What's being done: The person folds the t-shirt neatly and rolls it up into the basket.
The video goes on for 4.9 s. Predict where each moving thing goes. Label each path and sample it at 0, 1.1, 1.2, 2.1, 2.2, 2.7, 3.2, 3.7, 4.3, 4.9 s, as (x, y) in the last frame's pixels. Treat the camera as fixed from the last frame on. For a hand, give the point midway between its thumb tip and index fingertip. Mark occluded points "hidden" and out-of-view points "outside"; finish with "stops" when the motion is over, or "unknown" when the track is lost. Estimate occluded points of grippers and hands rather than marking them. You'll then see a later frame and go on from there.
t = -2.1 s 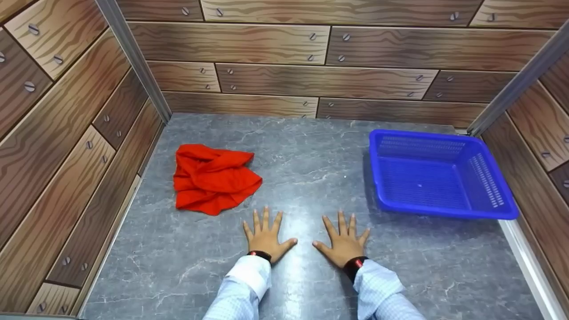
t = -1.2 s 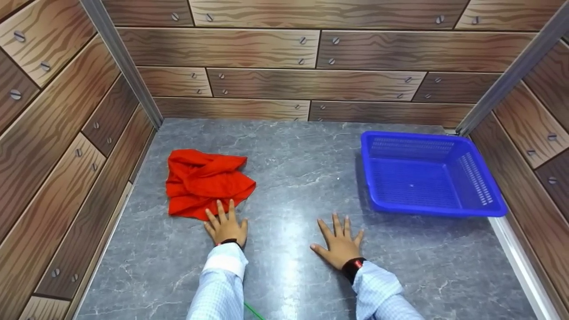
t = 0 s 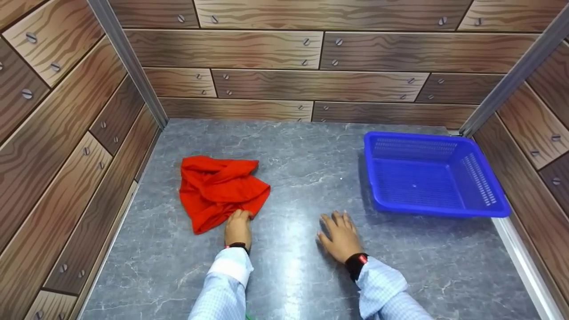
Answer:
red t-shirt: (220, 190) (261, 204) (264, 204) (269, 208) (270, 208) (274, 209) (282, 210) (289, 211) (287, 213) (280, 212)
left hand: (260, 220) (297, 237) (297, 241) (266, 222) (254, 220) (260, 231) (257, 231) (254, 229) (252, 229) (251, 234)
right hand: (327, 226) (311, 219) (307, 221) (308, 221) (311, 219) (324, 211) (352, 207) (370, 217) (362, 238) (324, 201)

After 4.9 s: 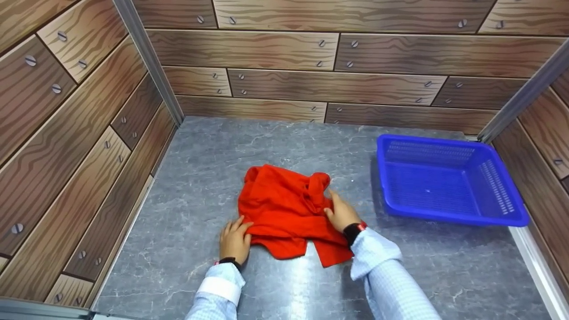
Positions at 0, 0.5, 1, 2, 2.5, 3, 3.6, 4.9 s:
red t-shirt: (290, 212) (291, 212) (300, 212) (301, 212) (300, 211) (306, 211) stops
left hand: (260, 231) (260, 232) (260, 232) (257, 233) (247, 217) (277, 216) (277, 229) (254, 214)
right hand: (334, 202) (340, 200) (373, 202) (338, 226) (338, 227) unknown

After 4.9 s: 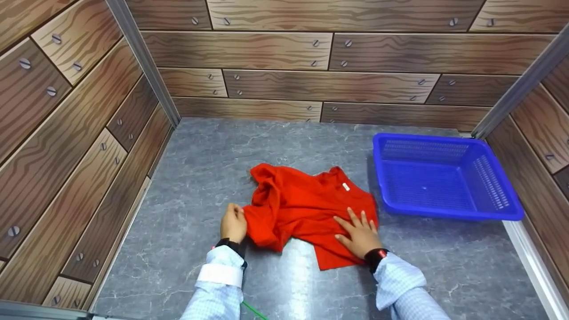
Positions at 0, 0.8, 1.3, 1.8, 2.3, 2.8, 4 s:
red t-shirt: (307, 211) (297, 211) (299, 215) (298, 215) (299, 215) (298, 214) (284, 216)
left hand: (251, 214) (212, 225) (225, 224) (247, 203) (262, 210) (252, 200) (222, 207)

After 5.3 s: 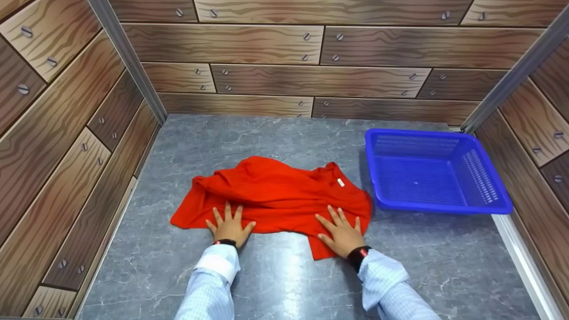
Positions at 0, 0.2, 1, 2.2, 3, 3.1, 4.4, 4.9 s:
red t-shirt: (274, 200) (273, 197) (271, 197) (269, 211) (271, 212) (271, 212) (271, 214) (273, 222)
left hand: (259, 217) (258, 213) (250, 217) (243, 234) (232, 181) (231, 181) (233, 195) (230, 244)
right hand: (325, 227) (323, 224) (319, 251) (330, 219) (333, 215) (334, 208) (344, 195) (337, 245)

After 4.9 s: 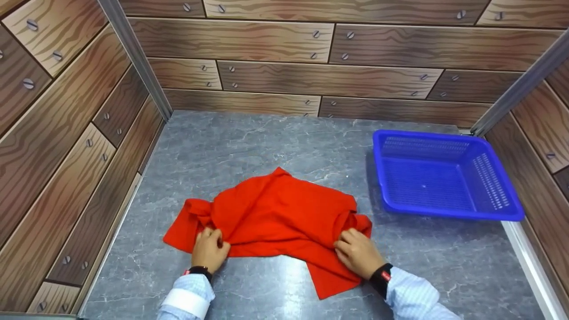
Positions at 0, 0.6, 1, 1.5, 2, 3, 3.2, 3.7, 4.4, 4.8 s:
red t-shirt: (277, 222) (277, 223) (278, 222) (279, 218) (276, 228) (275, 231) (276, 233) (276, 234) (267, 237) (268, 238)
left hand: (234, 244) (239, 194) (236, 201) (238, 181) (247, 220) (249, 195) (254, 197) (242, 198) (241, 212) (240, 214)
right hand: (342, 248) (350, 197) (350, 202) (357, 183) (332, 250) (330, 218) (327, 221) (332, 206) (299, 255) (309, 242)

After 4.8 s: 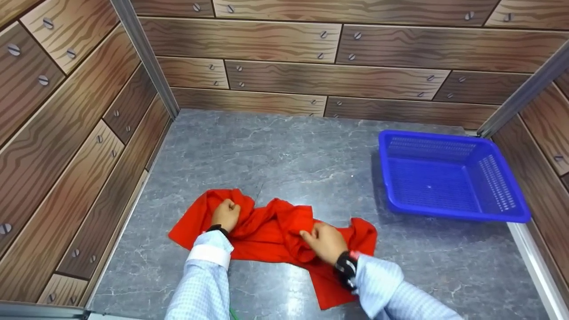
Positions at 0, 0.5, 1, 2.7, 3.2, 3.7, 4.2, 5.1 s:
red t-shirt: (273, 236) (274, 236) (271, 235) (278, 231) (281, 227) stops
left hand: (246, 211) (245, 212) (246, 213) (241, 180) (263, 207) (271, 215) (271, 214) (242, 215)
right hand: (314, 241) (316, 225) (292, 245) (331, 224) (333, 221) (331, 216) (327, 185) (331, 221)

